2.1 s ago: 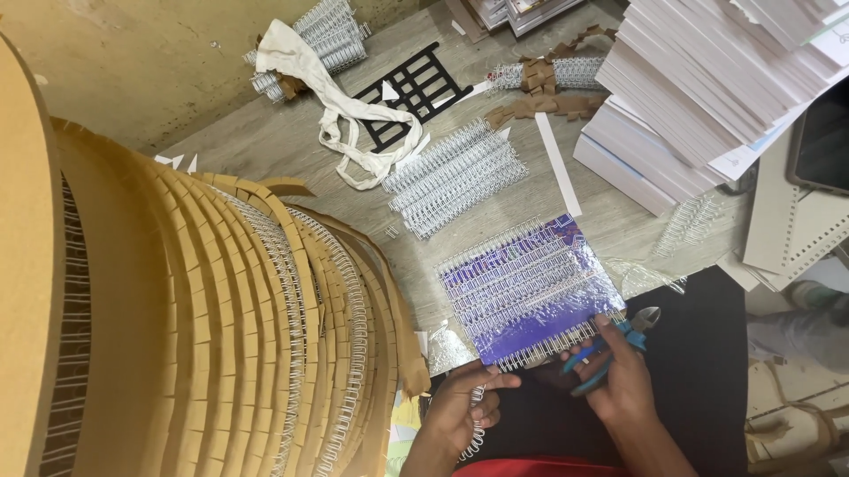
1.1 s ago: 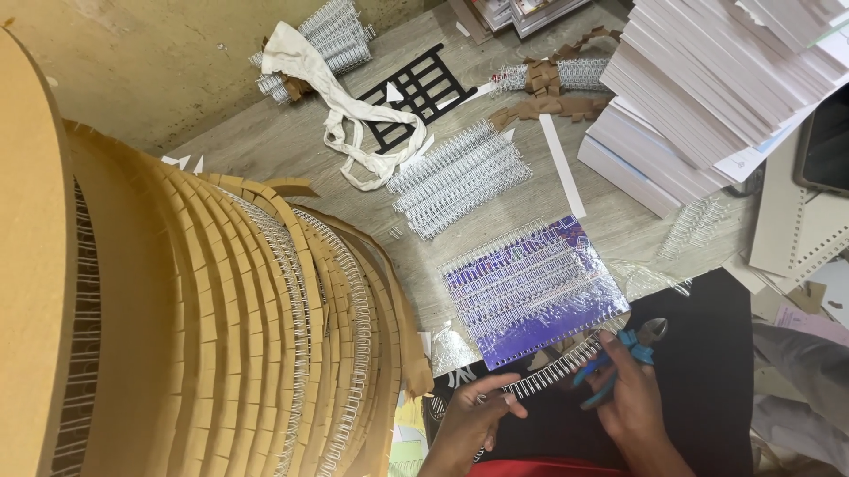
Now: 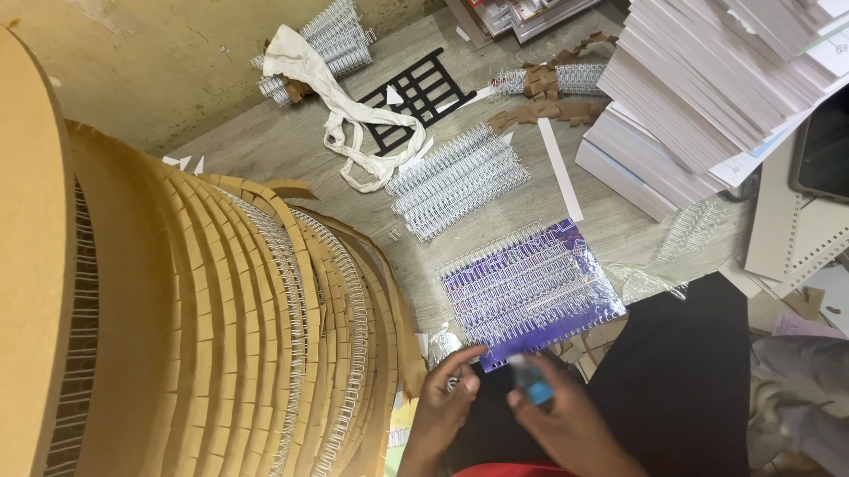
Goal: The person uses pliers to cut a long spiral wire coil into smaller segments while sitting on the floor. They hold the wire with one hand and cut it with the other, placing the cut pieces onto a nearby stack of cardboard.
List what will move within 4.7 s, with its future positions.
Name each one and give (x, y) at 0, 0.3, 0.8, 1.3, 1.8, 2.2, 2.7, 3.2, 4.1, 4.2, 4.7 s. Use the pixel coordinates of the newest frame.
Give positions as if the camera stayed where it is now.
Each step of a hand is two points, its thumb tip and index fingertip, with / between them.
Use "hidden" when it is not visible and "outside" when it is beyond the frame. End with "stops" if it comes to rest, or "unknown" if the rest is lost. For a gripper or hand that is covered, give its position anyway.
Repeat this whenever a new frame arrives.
blue-handled cutting pliers: (529, 380) (436, 383) (451, 383) stops
bunch of cut spiral wire segments: (520, 281) (520, 281) (496, 294) (503, 290) (501, 288) (501, 291) (503, 291) (502, 287) stops
left hand: (476, 376)/(485, 350) (430, 355)/(449, 359) (425, 347)/(440, 358) stops
right hand: (513, 394)/(507, 363) (436, 416)/(423, 368) (494, 284)/(488, 278) (521, 249)/(492, 248) (514, 253)/(487, 257) (516, 256)/(483, 247) (517, 270)/(499, 277) (517, 268)/(491, 264) (522, 282)/(502, 289) (520, 281)/(500, 290) (522, 275)/(498, 279)

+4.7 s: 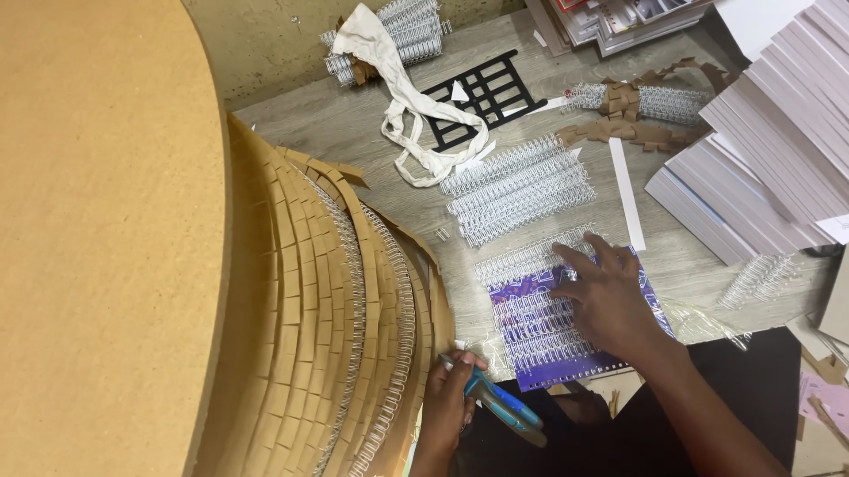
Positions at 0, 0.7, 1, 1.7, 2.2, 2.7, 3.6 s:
cut spiral wire segment: (566, 352) (566, 352) (566, 352) (566, 352) (566, 352) (566, 352) (562, 317)
bunch of cut spiral wire segments: (547, 299) (542, 291) (543, 292) (546, 291) (547, 289) (546, 290) (555, 279)
right hand: (578, 299)/(552, 299) (579, 289)/(546, 282) (578, 290)/(547, 288) (592, 312)/(570, 320) (589, 323)/(561, 326) (593, 335)/(580, 348) (546, 334)/(567, 346)

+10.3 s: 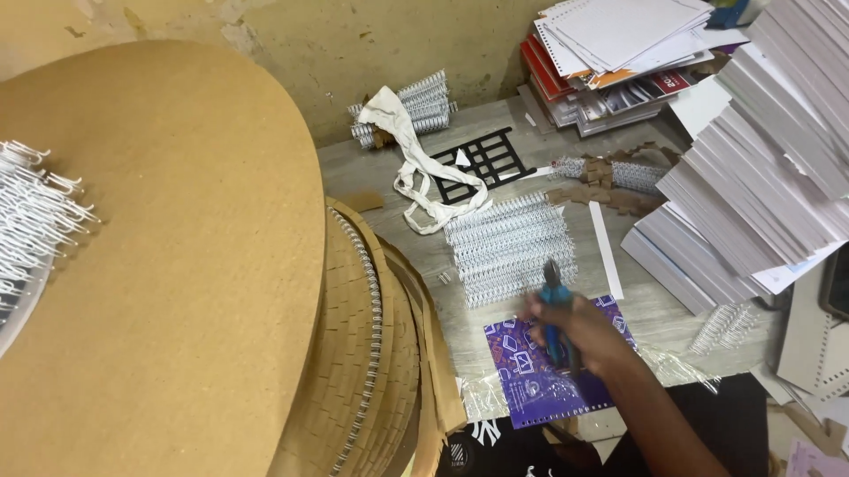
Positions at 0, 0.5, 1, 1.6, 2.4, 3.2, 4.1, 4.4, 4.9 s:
blue-handled cutting pliers: (556, 313) (626, 431) (673, 428) (667, 421) (673, 426) (546, 451) (562, 460) (660, 431) (672, 425)
long spiral wire coil: hidden (570, 441) (528, 453) (537, 431) (533, 431) (505, 467) (515, 475) outside (509, 423)
cut spiral wire segment: hidden hidden hidden hidden hidden (586, 415) (586, 419) (582, 416) (569, 382)
right hand: (528, 310)/(521, 310) (598, 419)/(599, 418) (648, 406)/(656, 409) (643, 408)/(653, 405) (650, 398)/(660, 406) (557, 465)/(545, 450) (541, 459)/(542, 455) (645, 396)/(642, 405) (653, 401)/(633, 393)

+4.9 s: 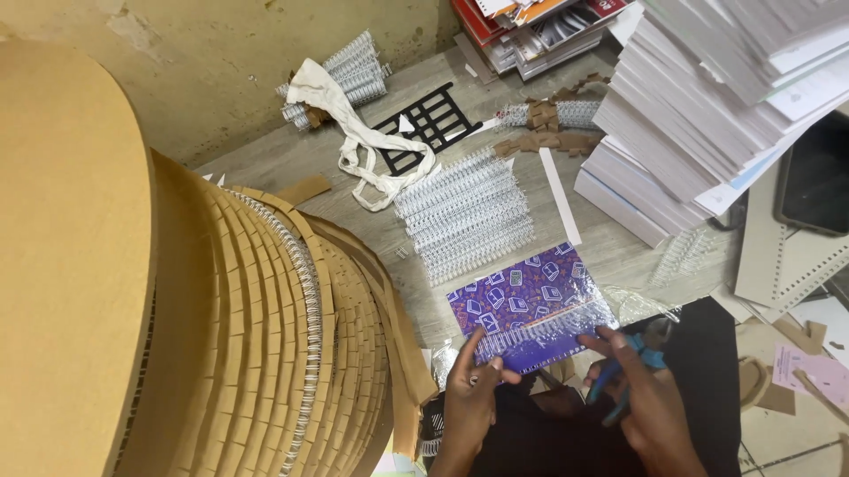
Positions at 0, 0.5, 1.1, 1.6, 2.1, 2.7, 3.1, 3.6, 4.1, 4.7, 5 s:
blue-handled cutting pliers: (633, 359) (584, 387) (634, 351) (634, 349) (631, 346) (536, 402) (517, 405) (516, 406) (607, 375) (620, 363) (612, 357)
long spiral wire coil: (474, 384) (513, 411) (486, 384) (496, 390) (499, 386) (480, 416) (480, 432) (478, 440) (484, 439) (463, 377) (461, 385)
cut spiral wire segment: hidden hidden hidden hidden hidden (556, 362) (555, 365) (555, 366) (555, 365) (535, 342) (529, 330)
left hand: (496, 361)/(479, 330) (516, 436)/(502, 455) (475, 397)/(482, 417) (497, 397)/(477, 427) (503, 390)/(467, 415) (495, 388)/(481, 437) (492, 387)/(504, 388) (505, 389)/(507, 395) (499, 378)/(498, 388) (488, 363)/(488, 346) (488, 348)/(468, 321)
right hand: (612, 339)/(595, 333) (555, 392)/(552, 389) (609, 340)/(622, 341) (606, 338)/(617, 340) (605, 337)/(614, 340) (527, 403)/(536, 401) (518, 407)/(524, 416) (504, 402)/(512, 422) (575, 362)/(578, 365) (605, 340)/(587, 337) (596, 332)/(577, 322)

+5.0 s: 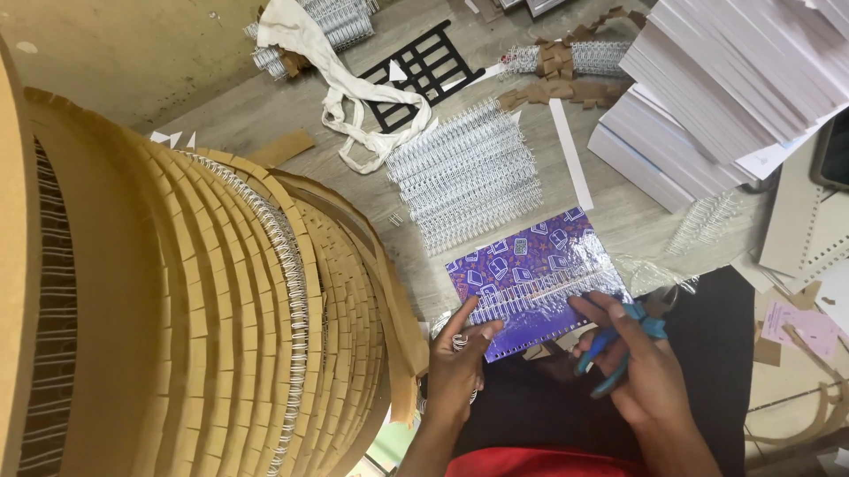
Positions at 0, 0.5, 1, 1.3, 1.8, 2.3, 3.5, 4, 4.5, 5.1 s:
blue-handled cutting pliers: (629, 334) (596, 360) (649, 326) (651, 324) (640, 323) (639, 324) (519, 379) (597, 357) (629, 338) (648, 346)
long spiral wire coil: (464, 364) (529, 382) (479, 377) (479, 373) (488, 359) (487, 367) (485, 417) (495, 420) (492, 424) (491, 434)
left hand: (494, 326)/(472, 295) (544, 406)/(532, 390) (481, 398)/(485, 395) (481, 381)/(465, 366) (482, 361)/(484, 394) (499, 363)/(479, 384) (514, 362)/(505, 379) (507, 360)/(497, 364) (503, 358)/(497, 364) (511, 372)/(512, 362)
right hand: (612, 308)/(590, 295) (564, 361)/(555, 356) (619, 316)/(636, 315) (619, 320)/(637, 308) (611, 321)/(625, 323) (614, 316)/(621, 319) (508, 380)/(524, 393) (570, 349)/(572, 346) (615, 310)/(616, 316) (624, 320)/(620, 320)

